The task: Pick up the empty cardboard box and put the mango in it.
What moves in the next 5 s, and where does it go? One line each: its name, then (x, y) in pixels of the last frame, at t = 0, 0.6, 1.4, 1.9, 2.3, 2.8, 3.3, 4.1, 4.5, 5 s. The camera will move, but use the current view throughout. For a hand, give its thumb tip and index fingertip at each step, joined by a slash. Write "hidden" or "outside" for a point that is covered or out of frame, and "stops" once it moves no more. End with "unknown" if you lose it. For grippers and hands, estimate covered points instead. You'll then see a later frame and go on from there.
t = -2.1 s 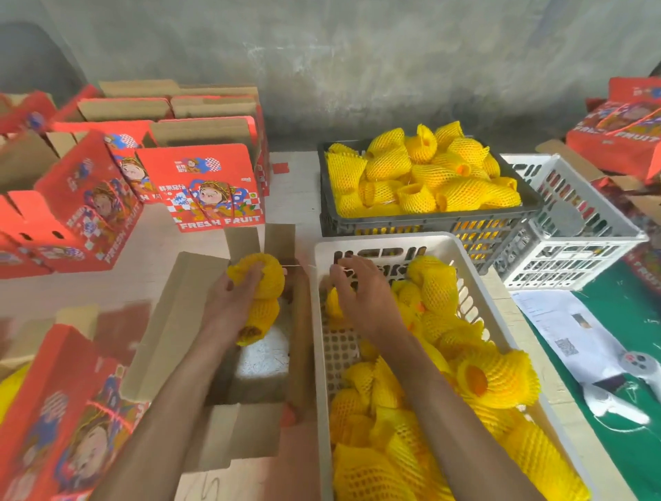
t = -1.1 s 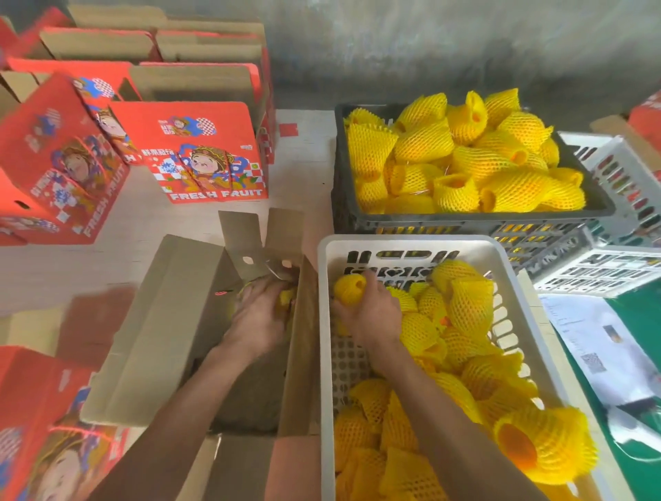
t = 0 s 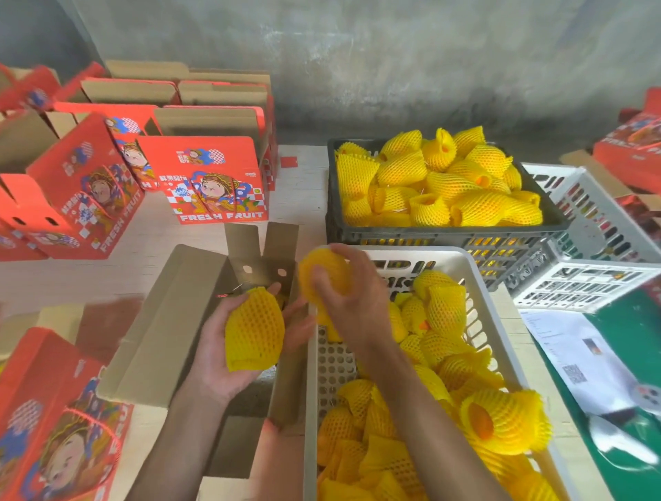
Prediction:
fruit in yellow foam net: (254, 329) (221, 353) (241, 328) (229, 353) stops
fruit in yellow foam net: (324, 275) (255, 304) (271, 334) hidden hidden hidden (269, 347) stops
fruit in yellow foam net: hidden hidden hidden hidden (352, 355) (355, 335) (337, 327) (271, 334) (221, 320) (218, 331)
fruit in yellow foam net: hidden hidden hidden hidden hidden hidden hidden hidden (257, 330) (257, 351)
left hand: (257, 292)/(283, 292) (263, 317)/(274, 281) (257, 357)/(282, 346) (277, 336)/(289, 333) (275, 339)/(284, 337) (275, 341)/(284, 340) (256, 325)/(262, 319) (255, 305)/(292, 313) (212, 299)/(263, 289) (230, 288)/(265, 298)
right hand: (313, 269)/(330, 246) (326, 284)/(317, 285) (376, 359)/(387, 342) (351, 378)/(372, 340) (339, 337)/(369, 327) (338, 324)/(374, 311) (332, 302)/(352, 296) (373, 369)/(402, 374) (253, 275)/(261, 254) (263, 329)/(265, 277)

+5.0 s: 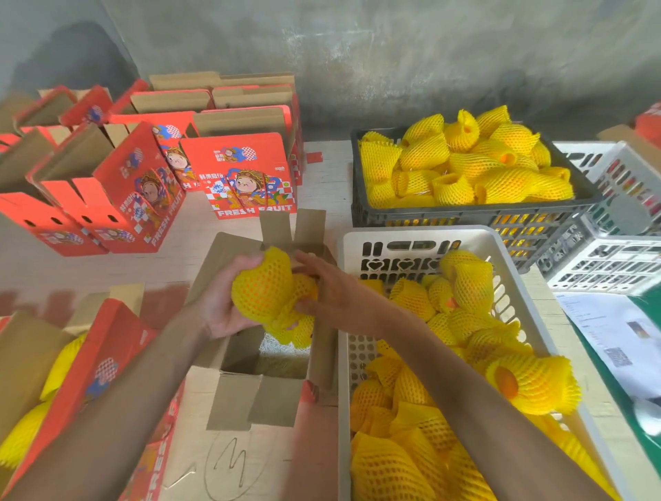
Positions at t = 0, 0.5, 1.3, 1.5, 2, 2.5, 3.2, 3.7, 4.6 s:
fruit in yellow foam net: (262, 287) (255, 320) (263, 351) (275, 367) (273, 363) stops
fruit in yellow foam net: (295, 305) (298, 331) (300, 356) (300, 362) (298, 357) stops
orange fruit: hidden hidden hidden (386, 330) (342, 274) (349, 287) (342, 292) (357, 303) (349, 299)
yellow foam net sleeve: hidden hidden hidden hidden hidden (383, 360) (358, 273) (388, 280) (374, 287)
left hand: (269, 257)/(299, 269) (319, 307)/(286, 318) (292, 355)/(284, 338) (313, 337)/(294, 340) (345, 253)/(354, 262) (363, 274)/(351, 276) (329, 266)/(348, 268) (349, 275)/(377, 287) (327, 270)/(350, 283)
right hand: (298, 297)/(298, 253) (380, 279)/(370, 276) (385, 335)/(407, 316) (386, 333)/(406, 324) (361, 253)/(348, 259) (390, 352)/(395, 344) (364, 285)/(364, 288) (375, 305)/(377, 296) (361, 311)/(374, 305)

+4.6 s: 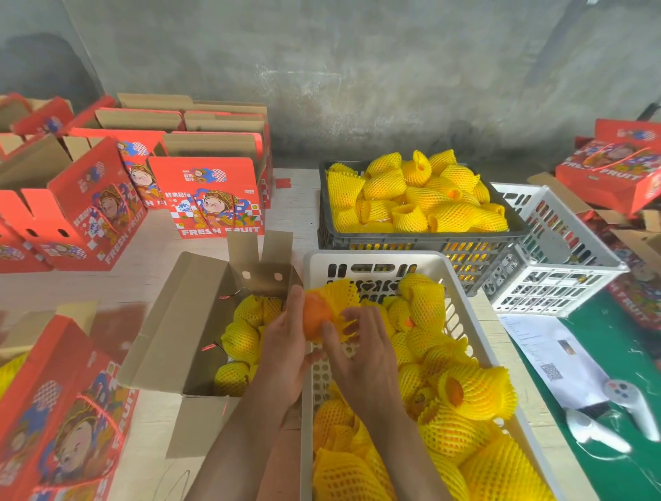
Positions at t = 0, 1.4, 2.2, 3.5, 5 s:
orange fruit: (315, 314) (398, 327) (396, 353) (253, 317) (243, 302)
yellow foam net sleeve: (339, 303) (400, 321) (401, 342) (257, 308) (244, 299)
fruit in yellow foam net: (477, 391) (477, 391) (461, 360) (314, 307) (271, 313)
left hand: (295, 286)/(316, 300) (368, 305)/(378, 305) (405, 325)/(401, 339) (246, 299)/(284, 292) (317, 332)/(305, 324)
right hand: (327, 324)/(339, 320) (423, 326)/(414, 338) (451, 370)/(470, 343) (319, 309)/(314, 269) outside/(326, 447)

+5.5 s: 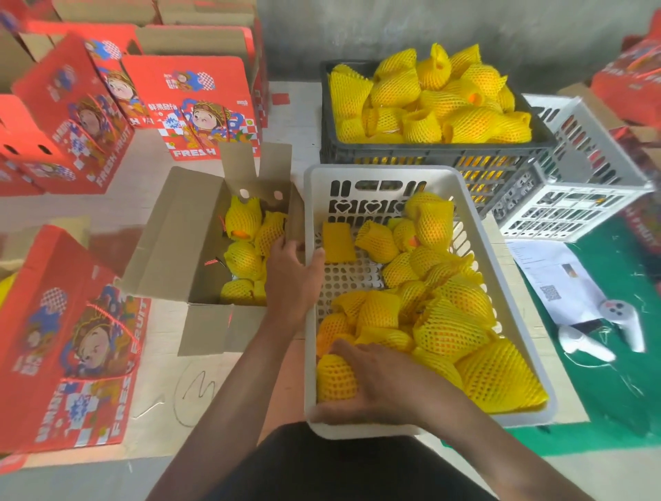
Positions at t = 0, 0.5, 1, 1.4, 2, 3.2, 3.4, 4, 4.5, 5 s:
fruit in yellow foam net: (337, 378) (343, 376) (341, 374) (364, 254) (248, 216) (236, 258) stops
fruit in yellow foam net: hidden hidden hidden hidden hidden hidden hidden hidden (360, 250) (253, 212)
left hand: (321, 246)/(309, 243) (321, 247)/(310, 246) (321, 246)/(312, 246) (298, 227)/(303, 227) (236, 180)/(260, 187) (325, 248)/(322, 232) (366, 264)/(370, 260) (369, 271)/(371, 270) (339, 235)/(331, 217) (250, 170)/(273, 183)
right hand: (308, 410)/(327, 356) (314, 409)/(336, 352) (316, 412)/(325, 360) (342, 263)/(363, 225) (284, 207)/(291, 190) (350, 330)/(371, 294) (347, 310)/(357, 297) (353, 298)/(354, 295) (346, 245)/(370, 237) (225, 229)/(250, 171)

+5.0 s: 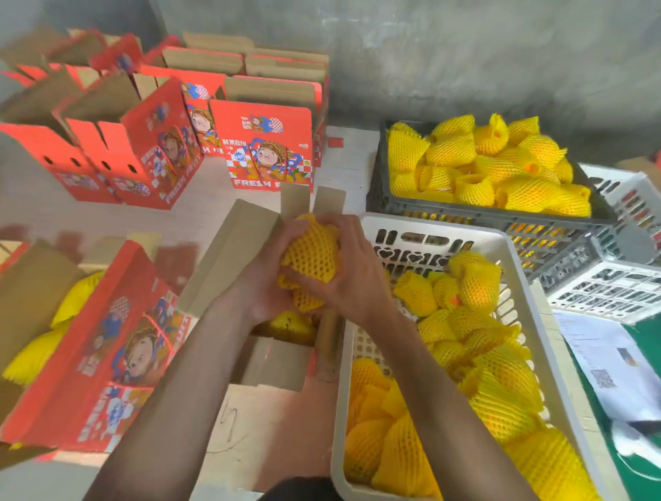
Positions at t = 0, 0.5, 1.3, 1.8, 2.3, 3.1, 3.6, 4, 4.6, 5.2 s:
fruit in yellow foam net: (311, 258) (306, 302) stops
fruit in yellow foam net: hidden hidden (365, 380) (378, 346) (392, 313) (387, 293) (370, 278) (282, 223) (308, 237) (291, 232)
fruit in yellow foam net: hidden hidden hidden hidden hidden (424, 360) (425, 291) (319, 230) (314, 254) (321, 242)
left hand: (316, 221)/(332, 233) (316, 315)/(299, 293) (361, 294)/(361, 288) (372, 313)/(371, 309) (370, 298)/(364, 284) (402, 283)/(388, 270) (370, 278)/(368, 258) (296, 228)/(280, 199) (305, 242)/(307, 218) (383, 282)/(388, 279)
right hand: (284, 270)/(315, 220) (365, 256)/(354, 275) (361, 383)/(372, 363) (340, 408)/(348, 369) (375, 302)/(403, 295) (387, 412)/(409, 388) (419, 275)/(431, 297) (302, 208)/(329, 205) (318, 252)/(317, 246) (385, 293)/(391, 285)

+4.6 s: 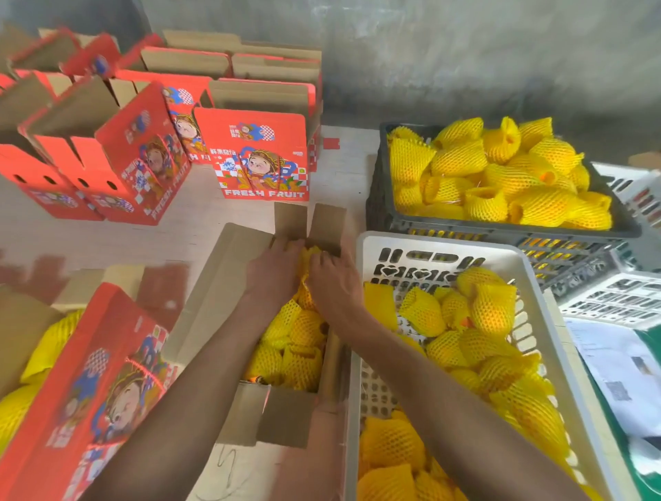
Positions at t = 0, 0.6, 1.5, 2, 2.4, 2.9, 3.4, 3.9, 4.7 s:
fruit in yellow foam net: (306, 260) (286, 255) stops
fruit in yellow foam net: (313, 279) (320, 266) stops
fruit in yellow foam net: (422, 311) (422, 308) (293, 293) (284, 296) (277, 293) (274, 299) stops
fruit in yellow foam net: hidden hidden (422, 311) (365, 250) (298, 300) (309, 304) stops
fruit in yellow foam net: (455, 309) (455, 309) (455, 309) (455, 309) (455, 309) (455, 309) (450, 301) (294, 291) (267, 331)
fruit in yellow foam net: (494, 308) (494, 308) (494, 308) (494, 308) (494, 308) (500, 308) (486, 307) (345, 298) (300, 337)
left hand: (302, 266)/(304, 239) (390, 319)/(396, 315) (313, 305)/(286, 265) (292, 312)/(277, 274) (280, 326)/(279, 280) (460, 318)/(449, 299) (469, 297)/(452, 296) (318, 302)/(293, 275) (279, 336)/(283, 321)
right hand: (316, 277)/(315, 270) (390, 318)/(396, 307) (412, 326)/(410, 297) (337, 261)/(373, 229) (290, 316)/(309, 273) (476, 311)/(499, 287) (471, 318)/(493, 289) (318, 308)/(343, 275) (294, 358)/(305, 340)

